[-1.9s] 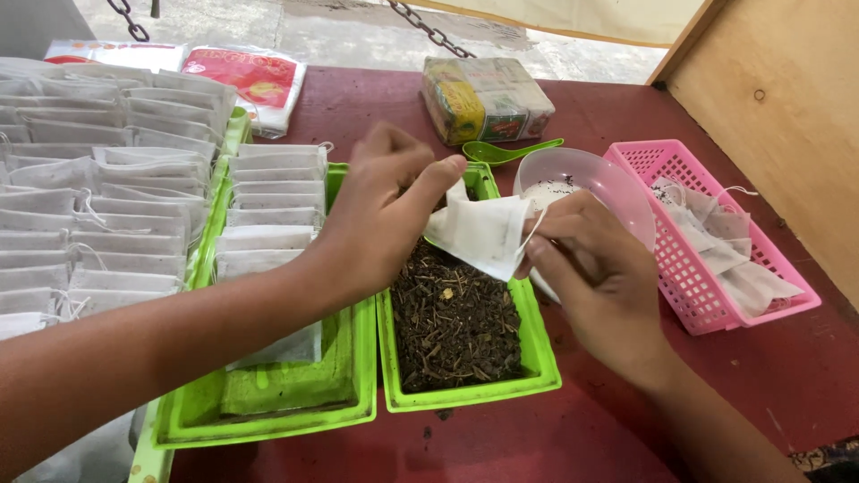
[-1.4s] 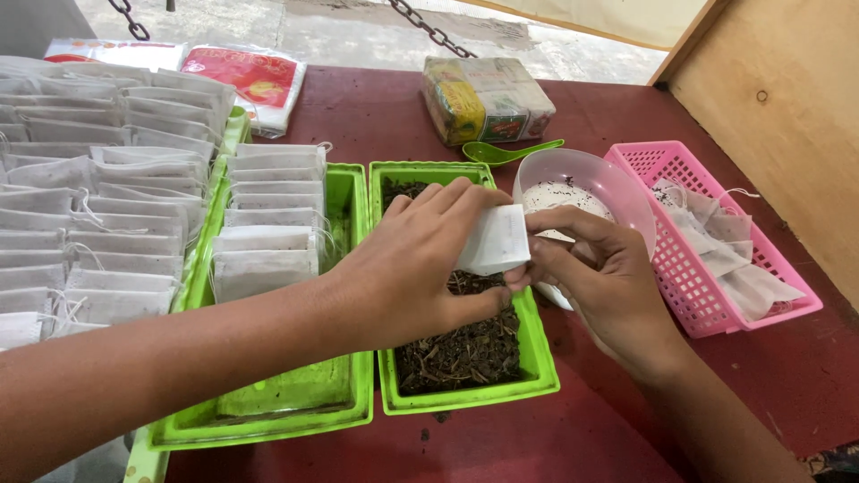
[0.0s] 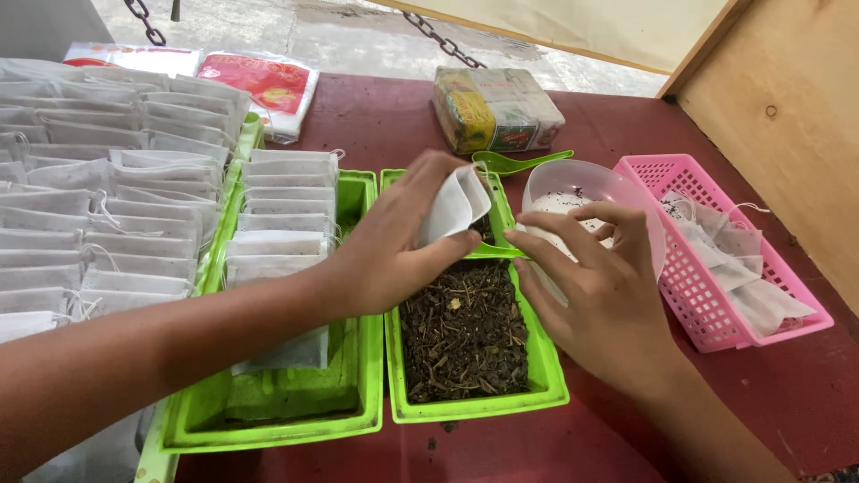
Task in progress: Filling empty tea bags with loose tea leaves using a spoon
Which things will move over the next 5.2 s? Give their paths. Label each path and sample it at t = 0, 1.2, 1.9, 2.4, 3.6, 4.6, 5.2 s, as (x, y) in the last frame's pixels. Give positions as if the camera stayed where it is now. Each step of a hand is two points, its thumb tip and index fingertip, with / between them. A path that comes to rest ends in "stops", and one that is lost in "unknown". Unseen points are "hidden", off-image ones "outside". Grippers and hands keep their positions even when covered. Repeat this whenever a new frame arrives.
white drawstring tea bag: (455, 207) (470, 241) (446, 213) (450, 216) (453, 215) (459, 222) (467, 252)
green plastic spoon: (499, 250) (518, 231) (503, 261) (514, 271) (493, 271) (560, 233) (546, 246)
left hand: (478, 233)/(476, 188) (473, 272)/(489, 213) (463, 229)/(466, 186) (469, 234)/(472, 179) (465, 236)/(477, 186) (461, 251)/(477, 196) (479, 284)/(485, 234)
right hand: (519, 256)/(510, 235) (545, 244)/(528, 221) (546, 284)/(526, 268) (548, 266)/(540, 264) (523, 257)/(512, 258) (647, 198)/(627, 221) (623, 223)/(605, 233)

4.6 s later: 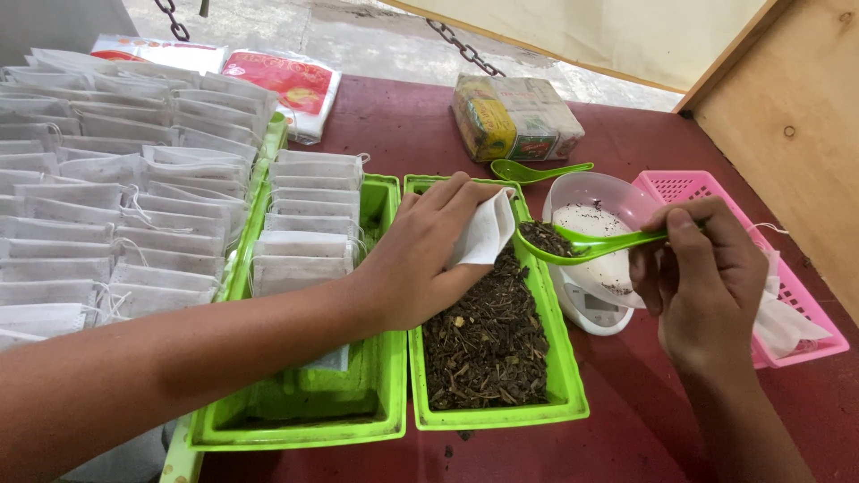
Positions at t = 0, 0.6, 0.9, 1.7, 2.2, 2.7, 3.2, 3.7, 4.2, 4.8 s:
white drawstring tea bag: (486, 231) (492, 260) (490, 256) (477, 230) (471, 216) (474, 218) (474, 219) (474, 216) (476, 216) (474, 208)
green plastic spoon: (585, 246) (572, 257) (559, 264) (568, 237) (582, 240) (536, 292) (525, 328) (510, 325) (544, 358) (560, 302)
left hand: (487, 259)/(505, 205) (504, 292)/(510, 243) (505, 296)/(498, 243) (503, 248)/(503, 236) (480, 223)/(490, 214) (479, 212)/(492, 203) (481, 212)/(498, 205) (481, 214)/(500, 205) (485, 215)/(499, 211) (483, 216)/(490, 199)
right hand: (675, 215)/(654, 236) (651, 239)/(632, 248) (578, 287)/(587, 268) (595, 270)/(616, 289) (601, 263)/(625, 272) (573, 305)/(580, 291) (561, 338)/(561, 328) (553, 326)/(529, 329) (584, 339)/(571, 349) (614, 308)/(587, 298)

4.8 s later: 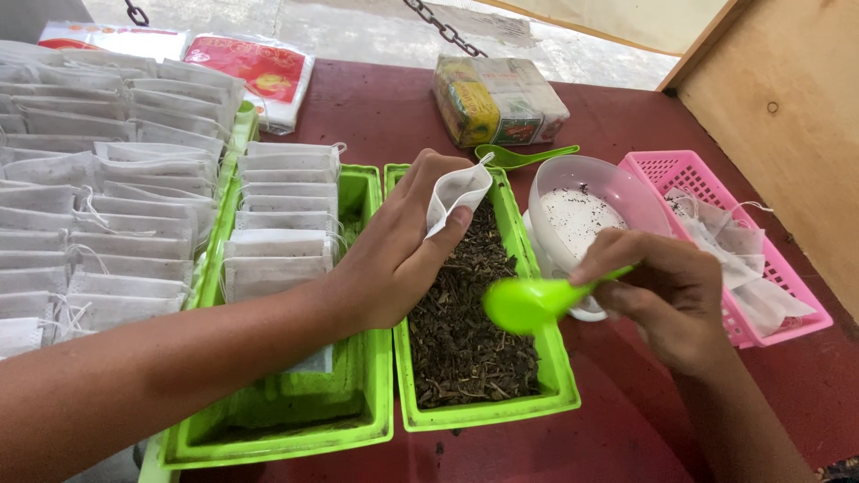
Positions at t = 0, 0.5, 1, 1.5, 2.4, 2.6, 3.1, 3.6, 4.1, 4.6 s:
white drawstring tea bag: (458, 199) (472, 227) (462, 206) (523, 233) (546, 231) (547, 235) (548, 206) (531, 220) (532, 240) (533, 229)
green plastic spoon: (550, 295) (517, 263) (501, 288) (506, 297) stops
left hand: (467, 207)/(474, 188) (476, 227)/(512, 200) (458, 181)/(466, 160) (515, 258)/(522, 173) (514, 270)/(485, 258) (511, 272)/(499, 251) (506, 256)/(502, 248) (514, 266)/(512, 240) (514, 265)/(507, 262) (512, 267)/(512, 245)
right hand: (605, 298)/(578, 289) (538, 275)/(522, 252) (524, 307)/(507, 301) (534, 274)/(542, 269) (537, 268)/(540, 240) (537, 274)/(542, 249) (545, 268)/(551, 246) (537, 270)/(539, 260) (539, 268)/(538, 250) (538, 267)/(542, 226)

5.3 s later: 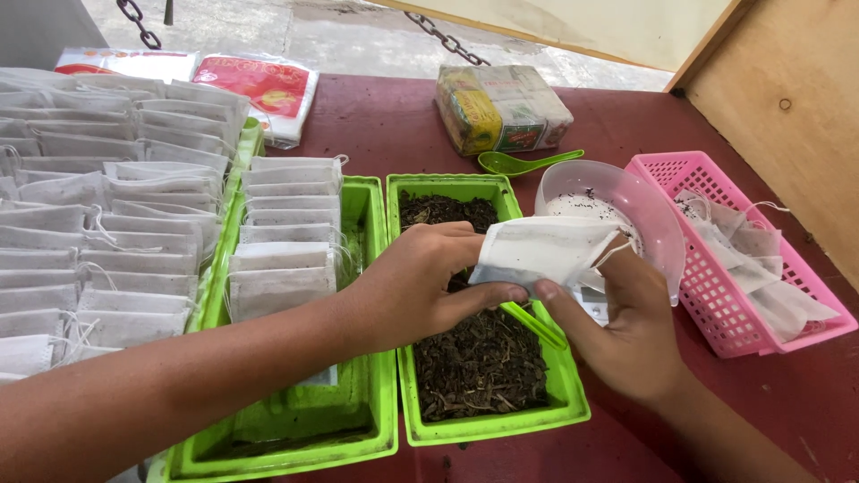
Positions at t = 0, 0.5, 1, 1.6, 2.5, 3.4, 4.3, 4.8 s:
white drawstring tea bag: (541, 254) (541, 268) (528, 256) (529, 257) (623, 208) (602, 207) (592, 208) (595, 211)
left hand: (519, 299)/(521, 277) (522, 282)/(504, 275) (520, 281)/(497, 264) (520, 289)/(491, 273) (605, 193)/(592, 187) (591, 164)/(594, 150) (578, 176)/(582, 166) (579, 175)/(579, 174)
right hand: (545, 281)/(548, 254) (538, 282)/(547, 260) (530, 288)/(557, 282) (544, 271)/(543, 261) (661, 198)/(652, 181) (646, 205)/(663, 180) (620, 195)/(623, 191) (620, 188)/(607, 211)

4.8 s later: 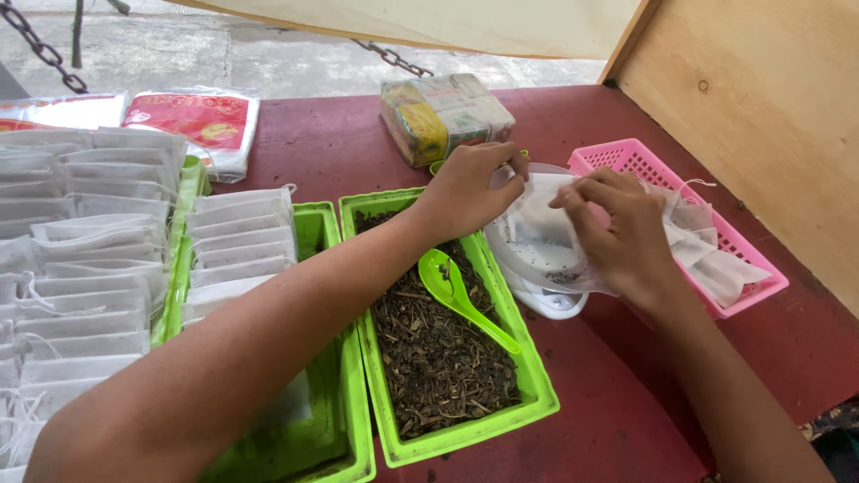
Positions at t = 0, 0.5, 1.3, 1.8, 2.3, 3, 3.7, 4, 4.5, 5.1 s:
white drawstring tea bag: (544, 212) (541, 214) (535, 214) (538, 235) (553, 205) (510, 278) (279, 265) (286, 261) (296, 249) (316, 238)
left hand: (525, 178)/(525, 177) (516, 178)/(518, 184) (517, 177)/(515, 184) (518, 176)/(517, 182) (544, 170)/(541, 171) (490, 257)/(479, 260) (286, 274)/(265, 243) (281, 269)/(275, 217) (301, 244)/(302, 192) (335, 244)/(323, 215)
right hand: (563, 187)/(556, 209) (578, 183)/(563, 200) (555, 223)/(554, 221) (560, 225)/(556, 210) (583, 198)/(583, 188) (540, 270)/(587, 228) (308, 267)/(301, 252) (309, 230)/(305, 228) (347, 220)/(352, 204) (546, 194)/(541, 182)

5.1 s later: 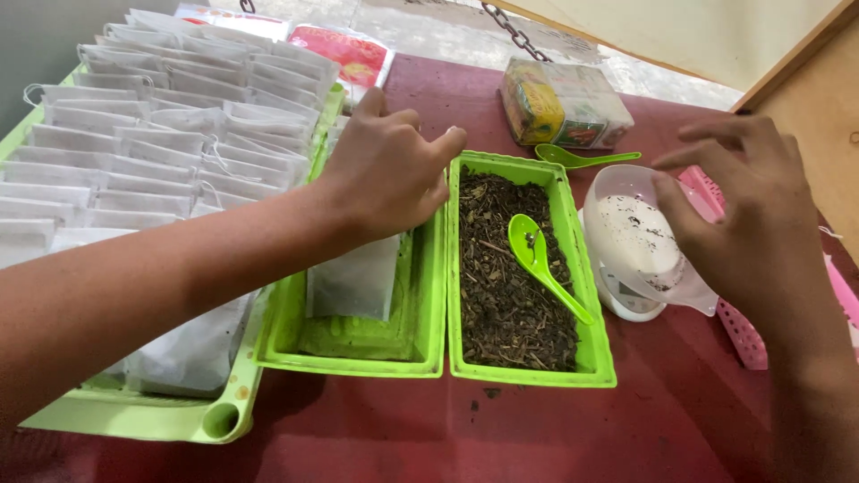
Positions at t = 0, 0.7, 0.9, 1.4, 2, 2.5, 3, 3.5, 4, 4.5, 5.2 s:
white drawstring tea bag: (441, 164) (466, 156) (466, 156) (466, 156) (466, 156) (466, 156) (466, 156) (466, 156) (466, 156) (466, 156) hidden
white tea bag with dark specks: hidden hidden hidden (760, 245) (769, 229) (783, 194) (713, 170) (600, 195) (584, 183) (618, 189) (575, 115)
left hand: (447, 179)/(444, 150) (699, 195)/(704, 166) (782, 232)/(768, 215) (760, 217)/(775, 206) (755, 193)/(733, 185) (759, 164)/(765, 148) (685, 168)/(682, 142) (619, 197)/(615, 194) (556, 180)/(534, 169) (583, 191)/(552, 186) (542, 135)/(533, 126)
right hand: (662, 180)/(661, 167) (796, 237)/(785, 230) (822, 235)/(799, 219) (757, 241)/(763, 220) (805, 217)/(785, 220) (837, 190)/(829, 164) (730, 186)/(741, 155) (634, 207)/(642, 204) (667, 190)/(679, 172) (640, 224)/(651, 209) (704, 224)/(743, 220)

